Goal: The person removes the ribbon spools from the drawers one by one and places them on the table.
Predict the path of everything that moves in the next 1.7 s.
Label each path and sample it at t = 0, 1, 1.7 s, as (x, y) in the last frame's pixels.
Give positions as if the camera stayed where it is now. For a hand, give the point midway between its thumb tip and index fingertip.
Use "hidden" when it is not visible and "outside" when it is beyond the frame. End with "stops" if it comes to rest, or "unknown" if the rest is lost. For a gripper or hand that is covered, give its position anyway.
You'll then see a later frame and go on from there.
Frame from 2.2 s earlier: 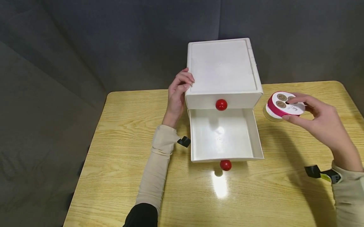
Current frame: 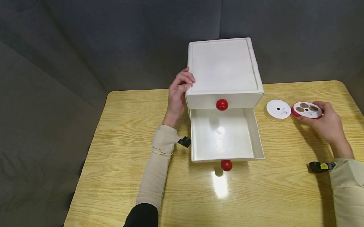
right hand: (301, 110) (295, 115) (294, 104)

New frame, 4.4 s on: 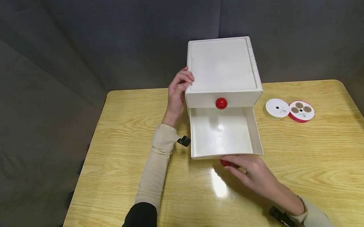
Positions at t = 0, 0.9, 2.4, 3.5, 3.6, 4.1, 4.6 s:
white drawer with red knob: (224, 134) (222, 124) (219, 114) stops
right hand: (222, 160) (217, 140) (215, 118) (213, 128) stops

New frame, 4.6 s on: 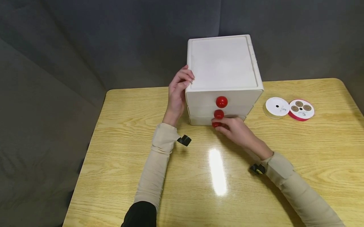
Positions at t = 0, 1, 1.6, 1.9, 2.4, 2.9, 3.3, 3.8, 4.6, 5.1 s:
white drawer with red knob: (217, 121) (217, 124) (219, 128) (219, 130) (219, 132) (220, 134) stops
right hand: (213, 125) (214, 130) (215, 138) (216, 141) (216, 146) (217, 151) (217, 155) (221, 149) (218, 137) (214, 137)

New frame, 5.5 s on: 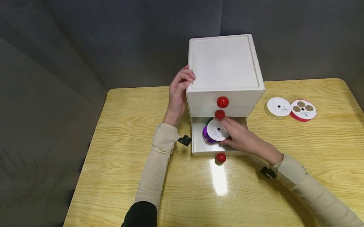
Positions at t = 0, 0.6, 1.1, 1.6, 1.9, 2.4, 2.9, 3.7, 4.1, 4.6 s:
stack of purple and green ribbon spools: (218, 131) (217, 132) (217, 131) (215, 131) (214, 132) (214, 132) (213, 134) (232, 131) (245, 127) (260, 123)
right hand: (216, 130) (216, 131) (215, 132) (212, 134) (211, 133) (211, 133) (213, 134) (227, 133) (239, 129) (251, 124)

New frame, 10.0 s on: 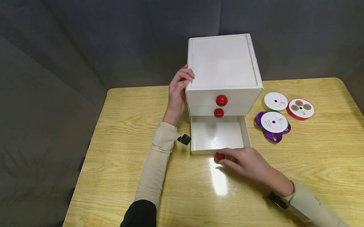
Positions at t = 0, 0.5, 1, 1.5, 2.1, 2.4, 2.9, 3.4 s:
white drawer with red knob: (220, 136) (219, 134) (219, 133) (220, 131) (219, 127) (219, 126) (218, 123) (217, 120)
right hand: (218, 155) (215, 155) (216, 152) (216, 145) (216, 137) (215, 133) (215, 128) (215, 124)

